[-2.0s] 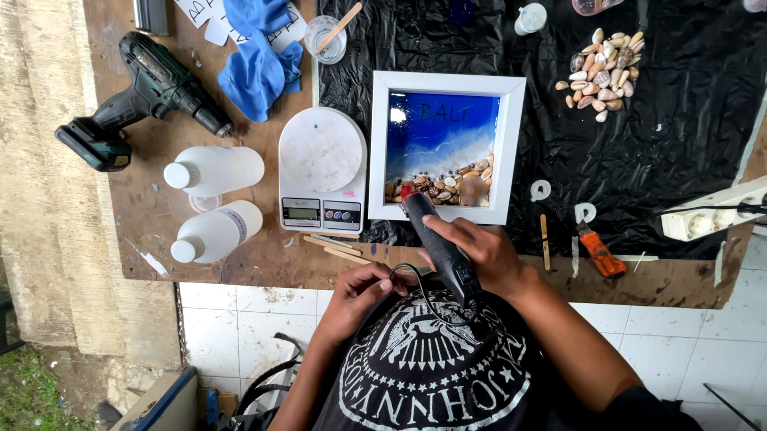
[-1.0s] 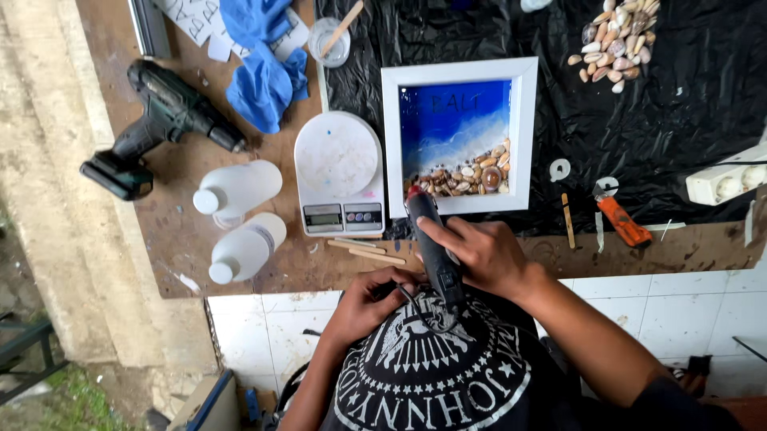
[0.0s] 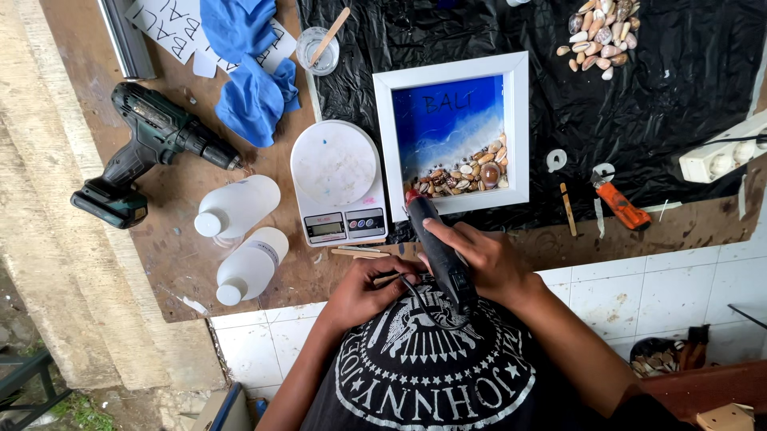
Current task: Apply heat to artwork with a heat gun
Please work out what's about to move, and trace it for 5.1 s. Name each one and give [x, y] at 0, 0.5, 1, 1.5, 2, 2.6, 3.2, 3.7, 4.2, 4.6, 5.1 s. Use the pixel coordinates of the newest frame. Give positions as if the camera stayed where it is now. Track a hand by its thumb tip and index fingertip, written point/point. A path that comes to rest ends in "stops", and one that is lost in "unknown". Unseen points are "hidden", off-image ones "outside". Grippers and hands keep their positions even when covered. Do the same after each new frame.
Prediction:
black heat gun with red nozzle: [439, 249] [445, 248] [462, 246] [466, 244] [473, 241] [482, 238] [494, 237] [494, 237] [504, 234] [503, 225] [495, 210]
left hand: [414, 277]/[415, 282] [419, 279]/[420, 282] [424, 285]/[429, 289] [429, 285]/[434, 289] [435, 285]/[438, 288] [441, 286]/[444, 289] [446, 283]/[447, 288] [449, 285]/[451, 288] [458, 284]/[458, 289] [456, 283]/[458, 287] [451, 278]/[452, 283]
right hand: [430, 260]/[422, 223] [433, 258]/[426, 221] [441, 256]/[438, 219] [446, 254]/[444, 217] [454, 250]/[454, 216] [463, 246]/[466, 211] [471, 241]/[475, 207] [467, 240]/[472, 207] [478, 234]/[484, 202] [479, 227]/[485, 196] [470, 214]/[477, 184]

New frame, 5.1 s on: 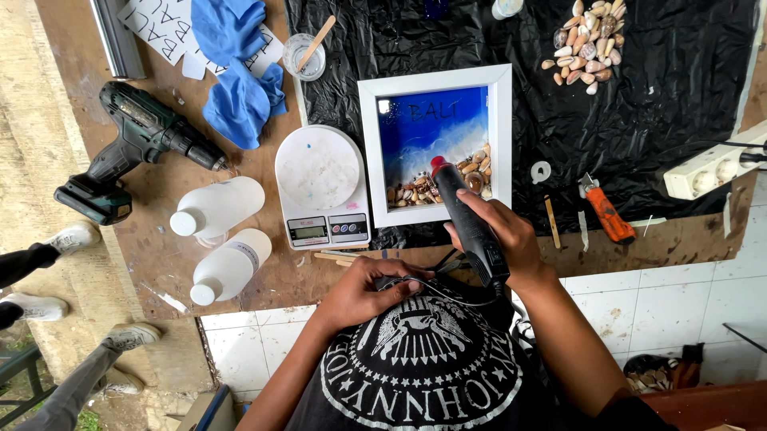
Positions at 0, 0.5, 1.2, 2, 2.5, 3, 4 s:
black heat gun with red nozzle: [469, 220] [472, 215] [445, 229] [476, 224] [472, 222] [500, 241] [496, 239]
left hand: [420, 287]/[422, 291] [420, 284]/[421, 289] [408, 288]/[410, 293] [417, 288]/[419, 292] [420, 287]/[420, 292] [438, 291]/[438, 293] [438, 288]/[436, 289]
right hand: [445, 223]/[451, 194] [450, 217]/[455, 188] [426, 237]/[427, 201] [453, 225]/[460, 195] [450, 224]/[454, 196] [475, 239]/[483, 210] [473, 232]/[479, 207]

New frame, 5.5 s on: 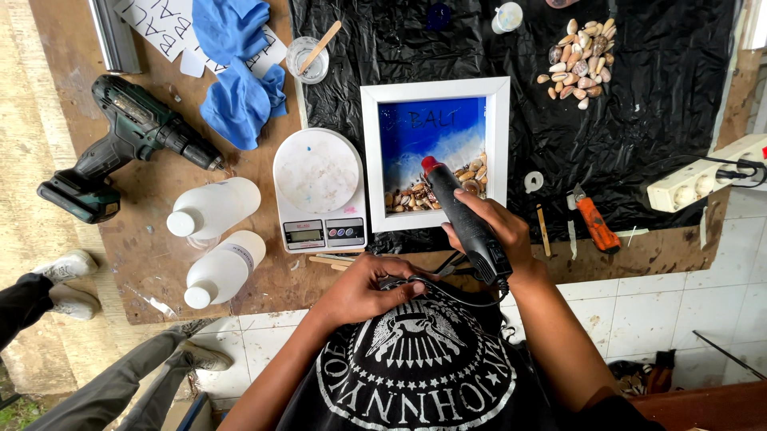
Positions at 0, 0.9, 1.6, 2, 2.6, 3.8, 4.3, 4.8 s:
black heat gun with red nozzle: [465, 219] [445, 206] [437, 198] [444, 190] [436, 198] [468, 181] [468, 178] [476, 177]
left hand: [424, 287]/[422, 293] [415, 284]/[415, 291] [406, 281]/[407, 290] [407, 282]/[405, 288] [407, 282]/[407, 290] [422, 280]/[418, 288] [426, 278]/[420, 288] [430, 276]/[426, 285]
right hand: [445, 222]/[451, 193] [424, 209]/[429, 177] [413, 200]/[418, 169] [426, 193]/[429, 162] [415, 206]/[420, 171] [451, 183]/[460, 154] [448, 181]/[457, 153] [456, 175]/[465, 148]

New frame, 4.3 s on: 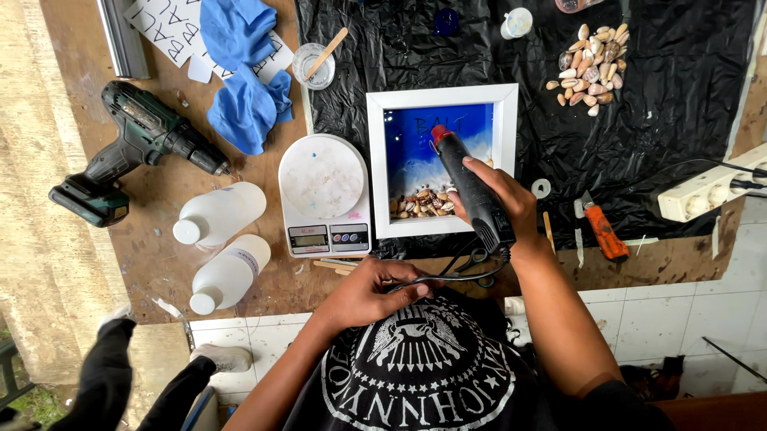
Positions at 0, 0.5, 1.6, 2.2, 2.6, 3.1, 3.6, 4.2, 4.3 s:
black heat gun with red nozzle: [473, 189] [481, 188] [502, 193] [504, 193] [508, 189] [515, 191] [514, 201] [496, 213] [492, 211]
left hand: [429, 291]/[422, 300] [432, 289]/[429, 298] [447, 289]/[444, 294] [449, 289]/[446, 294] [453, 289]/[450, 294] [459, 290]/[458, 298] [459, 292]/[458, 295] [447, 297]/[447, 304] [444, 297]/[443, 305]
right hand: [453, 191]/[463, 164] [461, 185]/[471, 159] [480, 192]/[494, 167] [483, 193]/[495, 169] [488, 190]/[501, 164] [498, 192]/[510, 168] [493, 199]/[505, 175] [474, 214]/[488, 184] [468, 213]/[481, 183]

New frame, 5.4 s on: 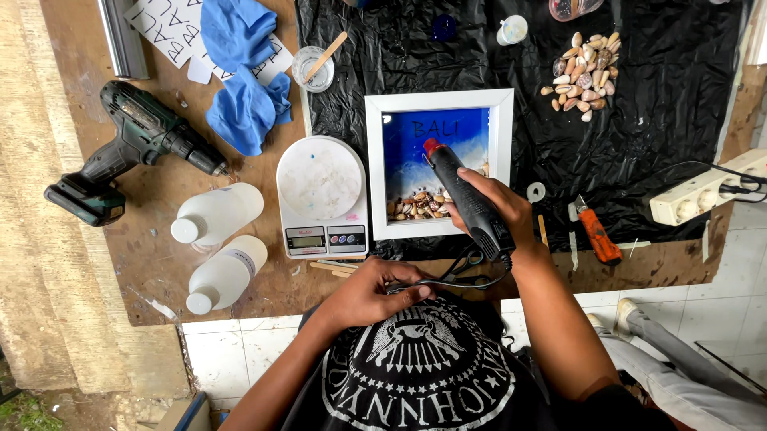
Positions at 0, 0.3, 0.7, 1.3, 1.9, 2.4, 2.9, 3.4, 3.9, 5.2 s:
black heat gun with red nozzle: [469, 200] [462, 201] [459, 197] [469, 211] [488, 225] [485, 228] [488, 234] [500, 265] [509, 266] [485, 256]
left hand: [429, 293]/[427, 300] [426, 288]/[424, 297] [424, 286]/[422, 295] [428, 291]/[428, 297] [438, 297]/[437, 304] [442, 300]/[443, 307] [441, 303]/[444, 306] [463, 311]/[467, 315] [487, 300]/[493, 302] [467, 302]/[473, 301]
right hand: [449, 202]/[455, 175] [439, 203]/[445, 173] [439, 200]/[446, 168] [449, 213]/[455, 183] [465, 224]/[476, 196] [463, 229]/[475, 201] [465, 233]/[474, 205] [478, 264]/[487, 236] [486, 272]/[493, 240] [461, 262]/[464, 228]

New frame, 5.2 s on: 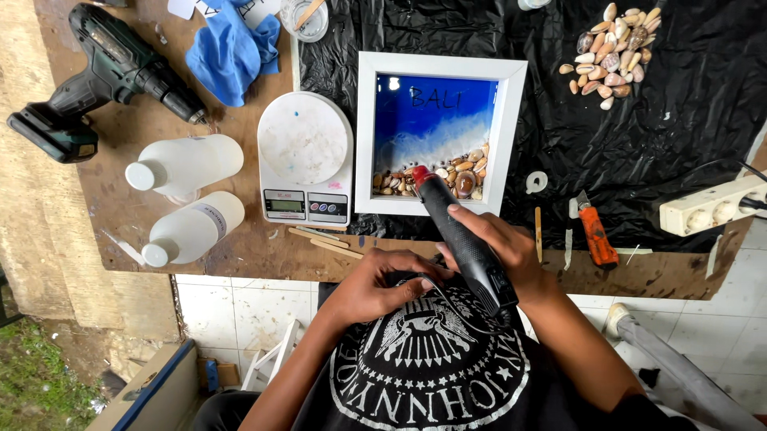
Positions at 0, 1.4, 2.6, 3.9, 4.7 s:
black heat gun with red nozzle: [463, 241] [483, 260] [506, 217] [493, 208] [473, 216]
left hand: [433, 287]/[440, 288] [418, 302]/[422, 307] [425, 286]/[424, 296] [432, 277]/[431, 285] [421, 279]/[424, 286]
right hand: [438, 244]/[444, 208] [454, 250]/[470, 225] [483, 210]/[501, 186] [467, 204]/[483, 173] [448, 216]/[460, 179]

